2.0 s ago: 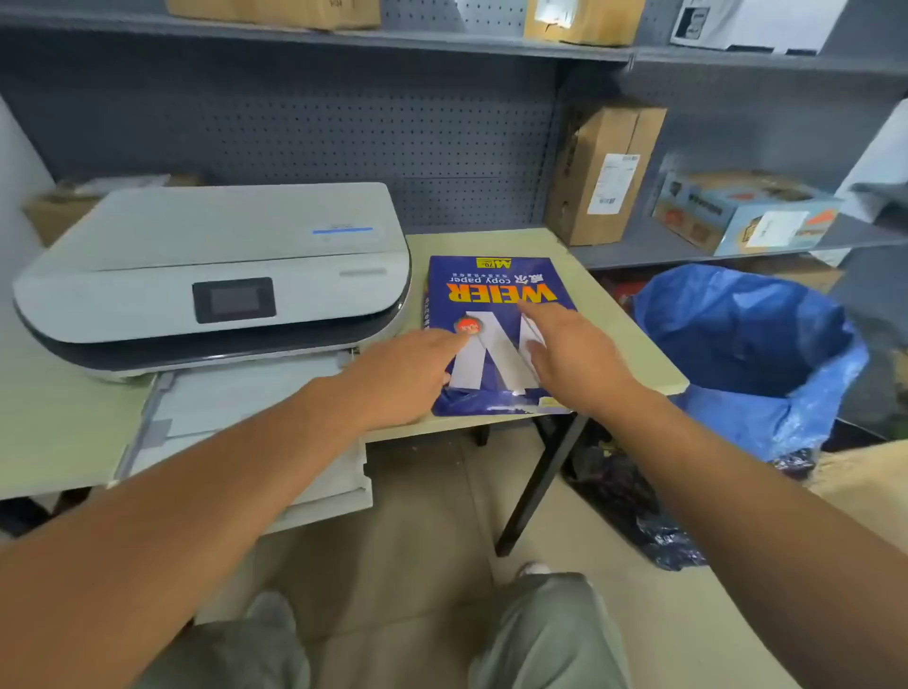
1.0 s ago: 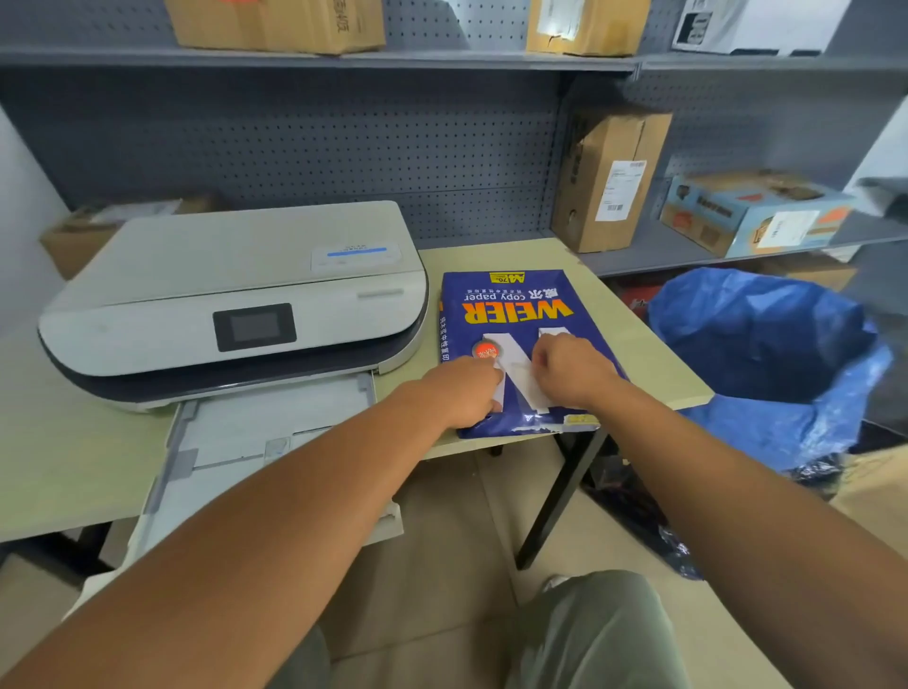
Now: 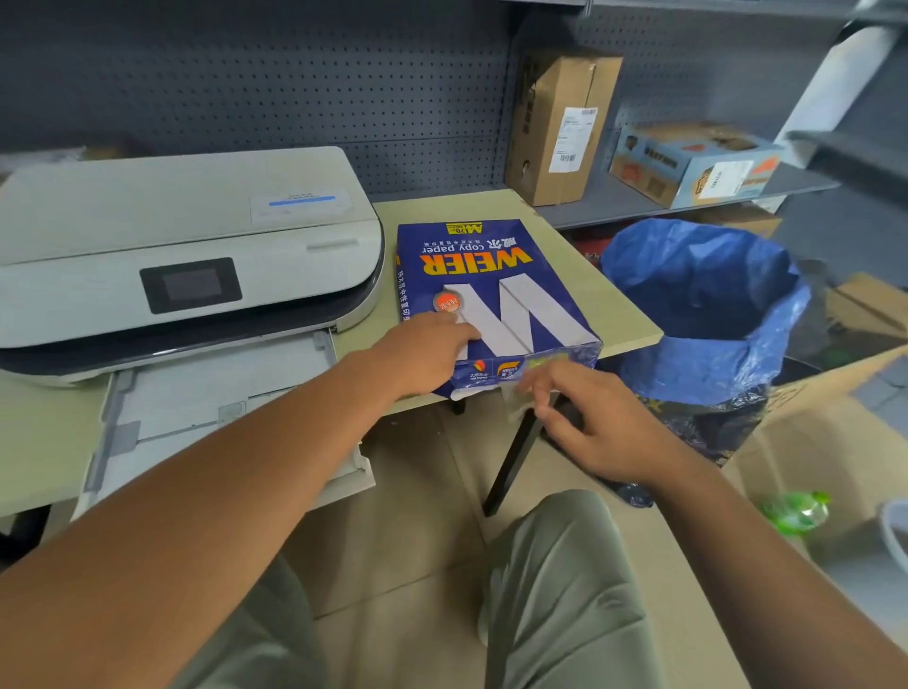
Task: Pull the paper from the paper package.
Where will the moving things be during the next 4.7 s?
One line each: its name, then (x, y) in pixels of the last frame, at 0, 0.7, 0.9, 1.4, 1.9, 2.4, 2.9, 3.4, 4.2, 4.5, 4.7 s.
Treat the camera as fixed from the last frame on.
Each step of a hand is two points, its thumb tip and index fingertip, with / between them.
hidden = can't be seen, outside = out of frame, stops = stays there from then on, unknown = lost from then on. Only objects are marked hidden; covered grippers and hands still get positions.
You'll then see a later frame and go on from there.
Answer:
left hand: (459, 351)/(476, 325) (479, 385)/(492, 341) (480, 366)/(482, 345) (482, 348)/(477, 333) (481, 349)/(476, 332) (479, 345)/(477, 333) (476, 345)/(476, 339) (475, 344)/(473, 333) (464, 350)/(472, 334) stops
right hand: (538, 408)/(542, 405) (508, 410)/(511, 399) (511, 398)/(512, 376) (517, 360)/(511, 358) (517, 351)/(510, 352) (542, 376)/(517, 353) (518, 361)/(509, 364) (506, 349)/(495, 344) (529, 374)/(514, 358) (528, 370)/(509, 353) (523, 361)/(500, 351)

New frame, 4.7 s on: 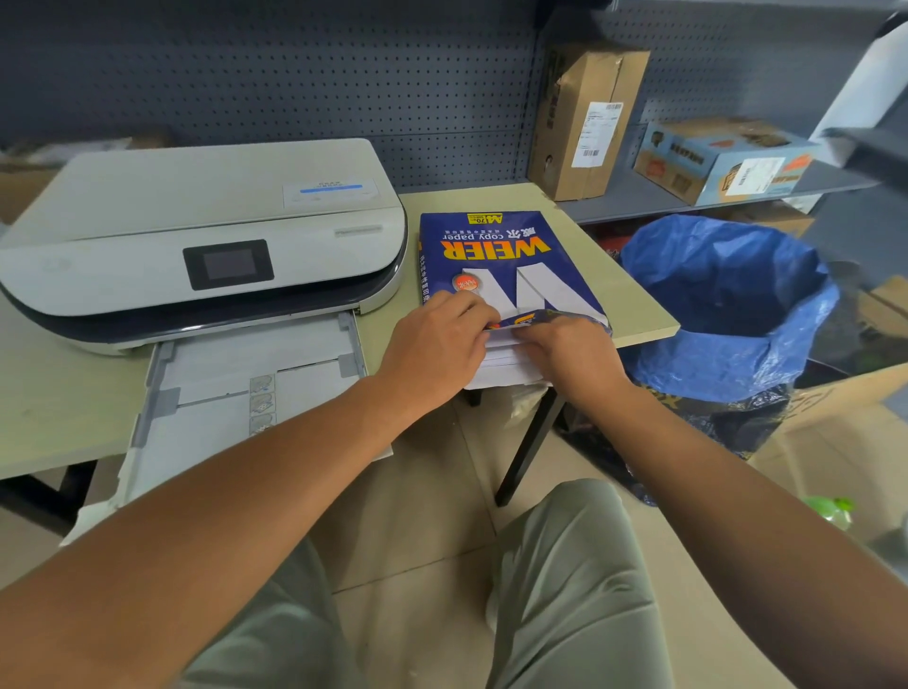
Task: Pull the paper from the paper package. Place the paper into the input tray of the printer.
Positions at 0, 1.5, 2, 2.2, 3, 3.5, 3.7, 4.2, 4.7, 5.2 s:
stack of white paper sheets: (506, 342) (504, 339) (506, 336) (505, 338) (560, 380) (558, 410) (553, 414) (548, 418) (577, 478) (617, 600)
left hand: (483, 330)/(489, 316) (483, 337)/(484, 313) (479, 330)/(485, 310) (482, 334)/(486, 313) (472, 397)/(510, 380) (476, 441)/(512, 421) (477, 450)/(511, 427) (476, 464)/(489, 398) (516, 550)/(522, 461) outside/(550, 602)
right hand: (539, 347)/(517, 337) (544, 360)/(523, 341) (553, 358)/(532, 330) (547, 361)/(531, 337) (603, 403)/(584, 383) (678, 416)/(671, 376) (645, 402)/(655, 375) (641, 424)/(638, 386) (688, 497)/(685, 440) (741, 616)/(730, 541)

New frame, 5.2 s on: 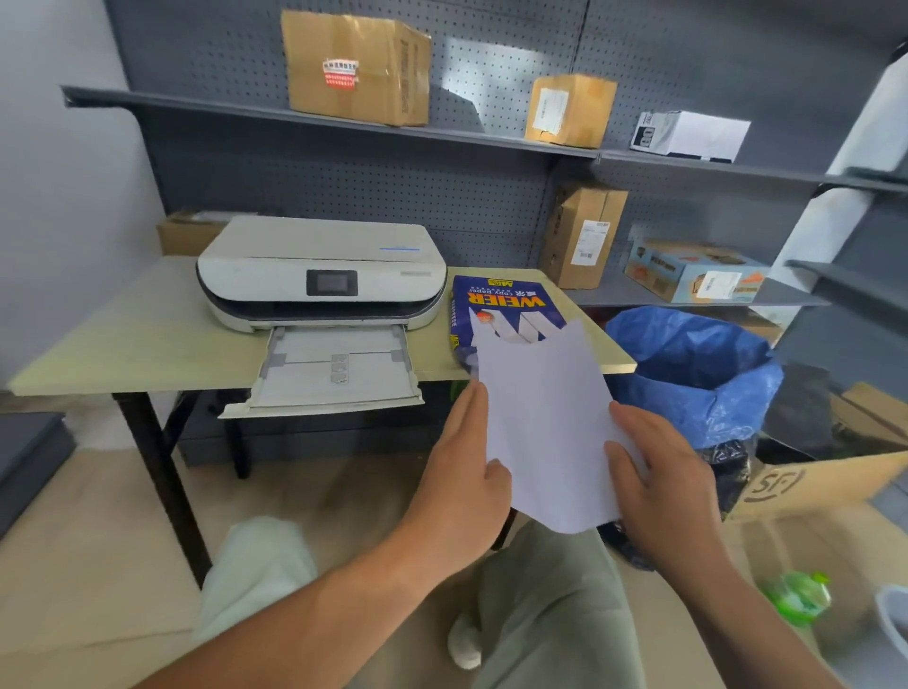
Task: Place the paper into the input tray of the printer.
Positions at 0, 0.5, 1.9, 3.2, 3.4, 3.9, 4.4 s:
stack of white paper sheets: (548, 419) (416, 360) (332, 394) (334, 359) stops
left hand: (481, 459)/(510, 380) (343, 422)/(332, 353) (298, 496)/(286, 419) (295, 408)/(286, 378) (296, 404)/(289, 373) (290, 397)/(284, 357) (288, 385)/(278, 353)
right hand: (617, 448)/(614, 412) (486, 389)/(492, 354) (370, 480)/(389, 423) (378, 409)/(391, 376) (377, 401)/(389, 370) (379, 391)/(394, 362) (387, 369)/(399, 350)

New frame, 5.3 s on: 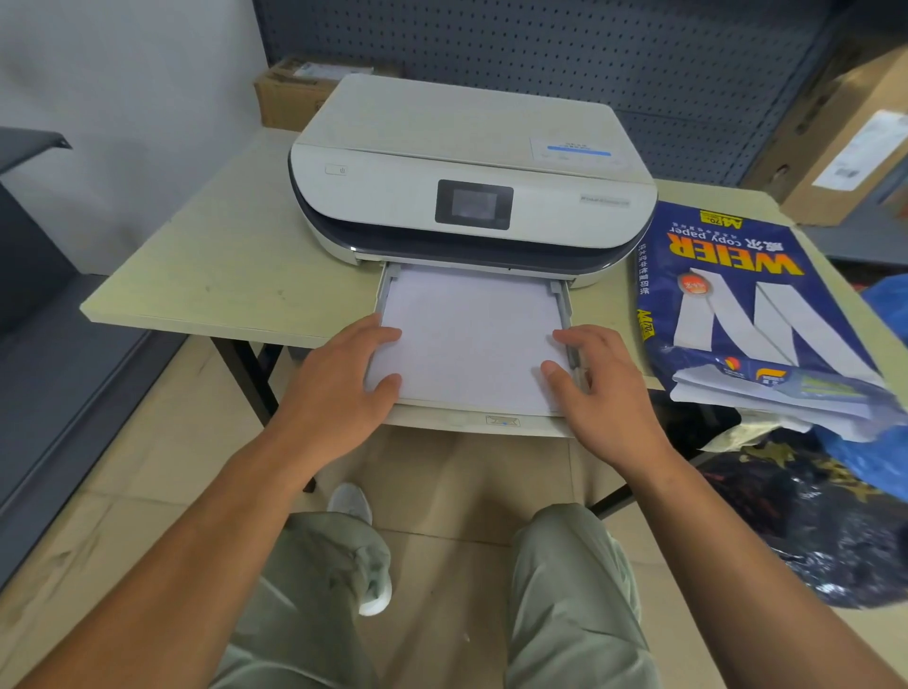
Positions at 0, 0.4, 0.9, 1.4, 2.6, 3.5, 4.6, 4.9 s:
stack of white paper sheets: (471, 338) (473, 338) (474, 338) (474, 339) (474, 326) (478, 301) (476, 276) hidden
grey printer input tray: (471, 349) (471, 349) (471, 349) (474, 352) (474, 342) (478, 319) (475, 286) (474, 279)
left hand: (397, 374)/(397, 325) (395, 371)/(398, 323) (378, 370)/(401, 331) (371, 370)/(385, 318) (433, 404)/(417, 313) (438, 338)/(431, 265) (439, 288)/(439, 209) (441, 276)/(429, 203)
right hand: (549, 365)/(555, 337) (559, 360)/(558, 330) (571, 362)/(559, 338) (587, 365)/(573, 332) (515, 415)/(534, 332) (511, 348)/(535, 265) (510, 294)/(518, 222) (511, 287)/(514, 219)

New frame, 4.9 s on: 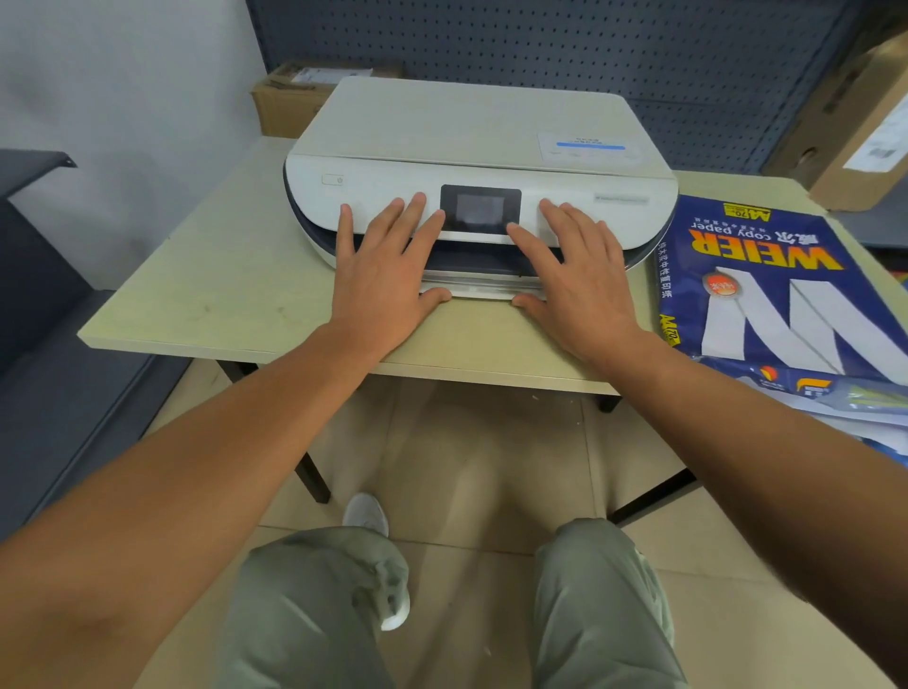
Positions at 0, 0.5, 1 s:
left hand: (448, 286)/(432, 211) (437, 280)/(427, 218) (435, 270)/(428, 223)
right hand: (522, 295)/(524, 224) (526, 282)/(532, 220) (529, 278)/(535, 234)

